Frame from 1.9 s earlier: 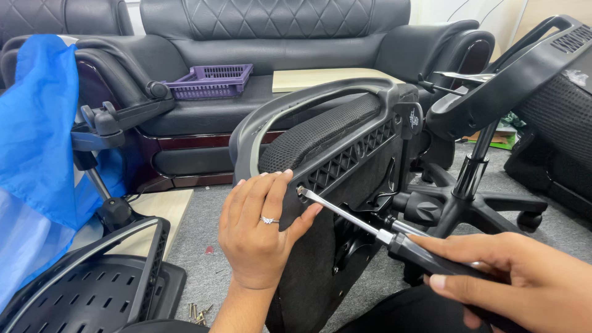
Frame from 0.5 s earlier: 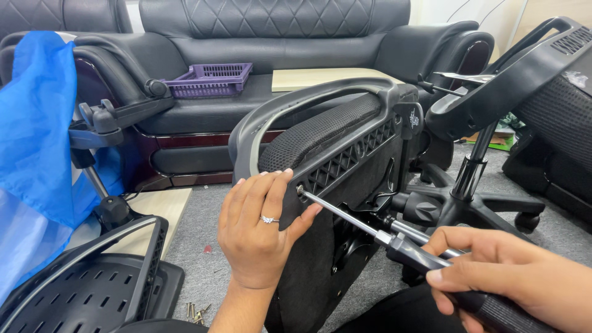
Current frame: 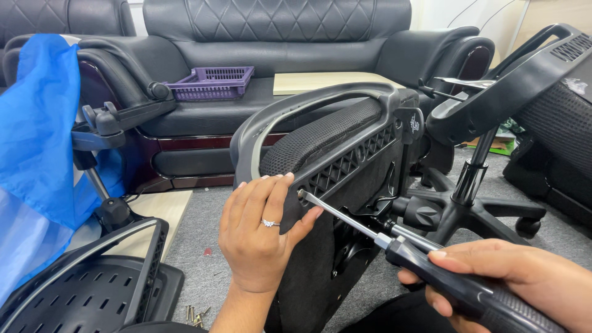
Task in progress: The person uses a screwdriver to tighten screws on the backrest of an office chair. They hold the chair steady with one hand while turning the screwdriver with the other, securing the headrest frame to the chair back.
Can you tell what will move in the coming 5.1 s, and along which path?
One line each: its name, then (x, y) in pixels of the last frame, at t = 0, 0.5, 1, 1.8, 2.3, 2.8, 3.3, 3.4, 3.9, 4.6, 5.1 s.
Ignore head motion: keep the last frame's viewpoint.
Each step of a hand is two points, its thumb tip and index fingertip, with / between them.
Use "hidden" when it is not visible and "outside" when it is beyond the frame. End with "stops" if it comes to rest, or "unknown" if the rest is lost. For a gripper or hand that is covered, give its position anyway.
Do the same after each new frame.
black-handled screwdriver: (405, 253) (404, 256) (402, 254) (406, 255) (408, 249) (414, 237) (404, 255) (405, 254) (404, 257) stops
right hand: (439, 255)/(419, 272) (431, 271)/(419, 260) (424, 262)/(418, 264) (431, 268)/(416, 261) (437, 273)/(426, 255) (445, 260)/(429, 237) (435, 254)/(438, 297) (443, 251)/(426, 270) (430, 273)/(414, 257) (429, 255)/(430, 276) (423, 278)/(422, 276)

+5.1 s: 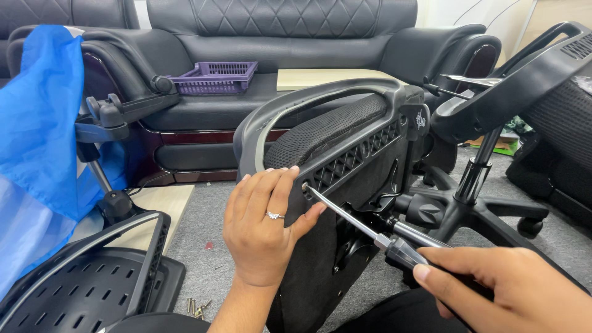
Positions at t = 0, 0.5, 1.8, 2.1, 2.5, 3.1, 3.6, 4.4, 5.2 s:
black-handled screwdriver: (403, 254) (403, 257) (407, 256) (405, 255) (404, 258) (405, 255) (409, 241) (406, 254) (410, 241)
right hand: (427, 278)/(425, 276) (431, 258)/(414, 285) (416, 271)/(416, 274) (418, 262)/(430, 296) (425, 255)/(415, 279) (424, 277)/(406, 261) (433, 249)/(436, 279) (469, 321)/(416, 258) (447, 281)/(445, 237)

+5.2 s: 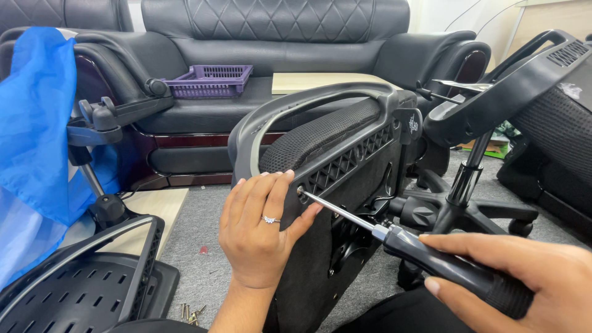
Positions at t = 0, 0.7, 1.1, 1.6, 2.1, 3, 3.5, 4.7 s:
black-handled screwdriver: (405, 244) (405, 236) (405, 243) (402, 245) (401, 246) (400, 245) (400, 248) (397, 257)
right hand: (441, 284)/(438, 240) (451, 238)/(446, 284) (452, 252)/(441, 278) (441, 273)/(429, 258) (448, 251)/(427, 265) (442, 252)/(435, 265) (443, 270)/(433, 278) (417, 255)/(412, 280)

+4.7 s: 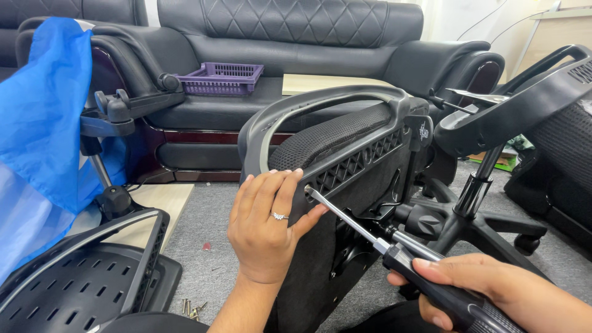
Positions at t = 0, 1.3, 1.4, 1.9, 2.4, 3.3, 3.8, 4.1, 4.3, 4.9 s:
left hand: (326, 202)/(296, 171) (327, 202)/(296, 170) (329, 201)/(297, 170) (327, 201)/(295, 169) (326, 201)/(294, 169) (326, 205)/(294, 172) (255, 165)/(248, 148) (265, 146)/(271, 162) (262, 147)/(267, 158) (261, 137)/(263, 149)
right hand: (423, 260)/(417, 286) (430, 268)/(437, 312) (424, 278)/(434, 300) (417, 296)/(423, 274) (409, 288)/(413, 262) (412, 268)/(445, 308) (428, 269)/(449, 313) (419, 270)/(440, 307) (418, 273)/(440, 311) (413, 277)/(425, 300)

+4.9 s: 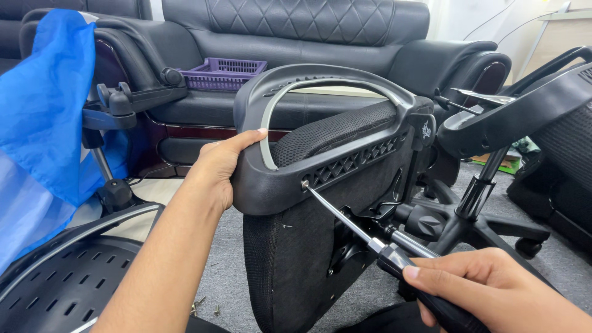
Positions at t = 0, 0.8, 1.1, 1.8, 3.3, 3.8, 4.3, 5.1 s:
right hand: (413, 276)/(424, 299) (413, 282)/(412, 286) (413, 279)/(418, 287) (417, 286)/(420, 278) (405, 290)/(408, 277) (409, 266)/(405, 304) (397, 279)/(412, 308) (391, 283)/(413, 313)

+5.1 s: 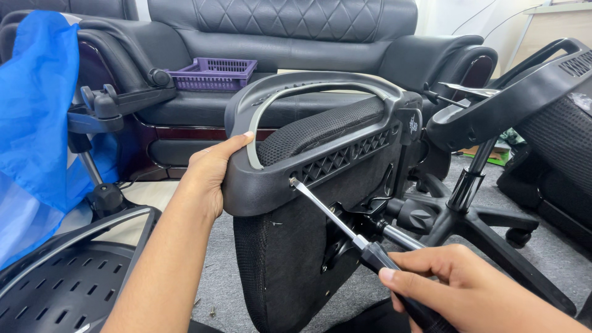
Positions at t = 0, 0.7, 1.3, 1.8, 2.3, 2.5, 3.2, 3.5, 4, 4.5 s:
black-handled screwdriver: (379, 259) (384, 254) (377, 261) (374, 261) (374, 261) (374, 265) (375, 258) (381, 244) (379, 254) (381, 249)
right hand: (382, 278)/(404, 307) (387, 275)/(400, 289) (397, 253)/(372, 272) (382, 268)/(385, 296) (380, 269)/(376, 268) (384, 275)/(381, 274) (382, 274)/(381, 265) (374, 251)/(383, 257) (377, 236)/(378, 267) (356, 255)/(374, 263)

